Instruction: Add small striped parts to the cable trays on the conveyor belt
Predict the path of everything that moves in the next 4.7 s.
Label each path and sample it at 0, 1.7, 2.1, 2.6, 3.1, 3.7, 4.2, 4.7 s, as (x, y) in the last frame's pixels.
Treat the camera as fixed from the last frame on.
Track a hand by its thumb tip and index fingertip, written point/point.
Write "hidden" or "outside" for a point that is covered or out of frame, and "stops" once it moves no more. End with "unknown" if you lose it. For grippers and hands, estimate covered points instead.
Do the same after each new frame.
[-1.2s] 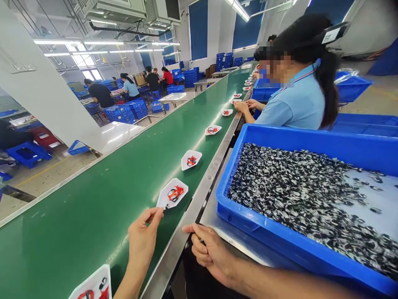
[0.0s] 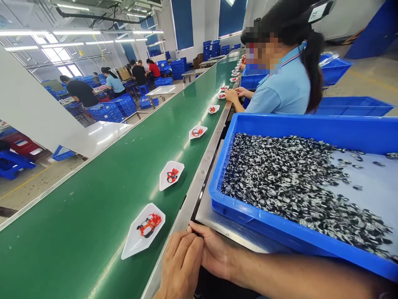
small black-and-white striped part: hidden hidden hidden hidden hidden (168, 211) (158, 203) (158, 203)
left hand: (198, 248)/(204, 240) (203, 248)/(206, 240) (202, 250)/(207, 242) (199, 251)/(208, 244) (200, 248)/(206, 239) (164, 214)/(166, 210) (152, 198)/(154, 200) (204, 246)/(209, 239)

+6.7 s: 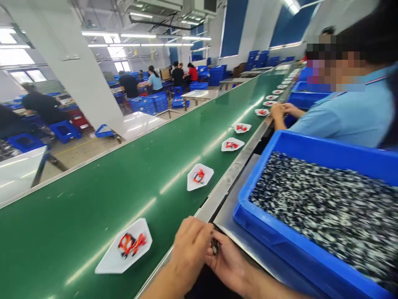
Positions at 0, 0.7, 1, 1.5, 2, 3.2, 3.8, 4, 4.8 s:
handful of small striped parts: (215, 247) (216, 242) hidden hidden hidden (216, 238) hidden hidden (214, 239)
small black-and-white striped part: hidden (188, 186) (189, 196) (189, 196) (189, 196) hidden hidden hidden hidden
small black-and-white striped part: hidden hidden hidden hidden hidden (199, 182) (193, 193) (193, 193) hidden
left hand: (211, 236)/(215, 230) (187, 191)/(188, 194) (217, 229)/(214, 230) (224, 241)/(226, 242) (227, 243)/(228, 242) (200, 182)/(198, 185) (226, 244)/(227, 240) (224, 246)/(226, 241) (208, 191)/(208, 189)
right hand: (207, 228)/(207, 235) (209, 225)/(208, 232) (210, 224)/(209, 228) (210, 222)/(208, 222) (212, 223)/(210, 228) (211, 223)/(212, 230) (211, 222)/(208, 228) (210, 223)/(206, 228) (211, 224)/(211, 230)

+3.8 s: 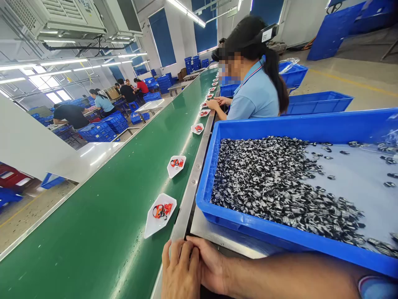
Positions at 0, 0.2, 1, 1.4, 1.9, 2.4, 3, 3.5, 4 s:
small black-and-white striped part: hidden hidden hidden (165, 193) (159, 210) (159, 210) hidden hidden hidden
left hand: (199, 259)/(202, 251) (197, 263)/(201, 252) (168, 211)/(171, 208) (165, 192)/(164, 197) (192, 258)/(198, 251) (196, 268)/(201, 255) (193, 275)/(195, 257) unknown
right hand: (186, 238)/(184, 247) (185, 240)/(183, 248) (186, 241)/(186, 249) (186, 240)/(186, 249) (186, 238)/(182, 248) (185, 243)/(188, 253) (186, 255)/(196, 259) (184, 236)/(186, 253) (183, 243)/(194, 255)

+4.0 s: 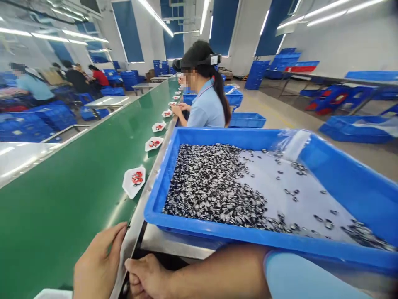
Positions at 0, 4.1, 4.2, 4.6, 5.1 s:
left hand: (121, 233)/(124, 227) outside/(141, 282) (123, 295)/(132, 273) (74, 277)/(87, 266) (78, 284)/(89, 284)
right hand: (128, 266)/(139, 278) outside unknown

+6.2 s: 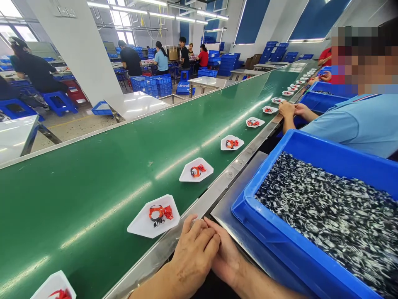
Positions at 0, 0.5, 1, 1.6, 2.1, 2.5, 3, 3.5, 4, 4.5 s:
small black-and-white striped part: hidden hidden (186, 191) (177, 207) (177, 207) (177, 207) hidden hidden hidden hidden
small black-and-white striped part: hidden hidden hidden hidden hidden (212, 176) (197, 184) stops
left hand: (217, 244)/(220, 240) (204, 215)/(207, 216) (171, 186)/(167, 195) (213, 238)/(215, 233) (213, 222)/(222, 211) (198, 173)/(196, 176) (214, 228)/(216, 227) (211, 234)/(213, 231) (211, 236)/(213, 235) (221, 240)/(227, 230)

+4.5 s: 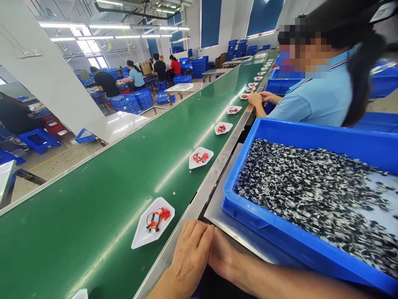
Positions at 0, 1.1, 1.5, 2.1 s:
left hand: (211, 241)/(216, 229) (198, 203)/(198, 208) (208, 234)/(212, 231) (205, 209)/(205, 205)
right hand: (199, 228)/(200, 230) (201, 218)/(196, 225) (204, 215)/(198, 221) (201, 217)/(197, 228)

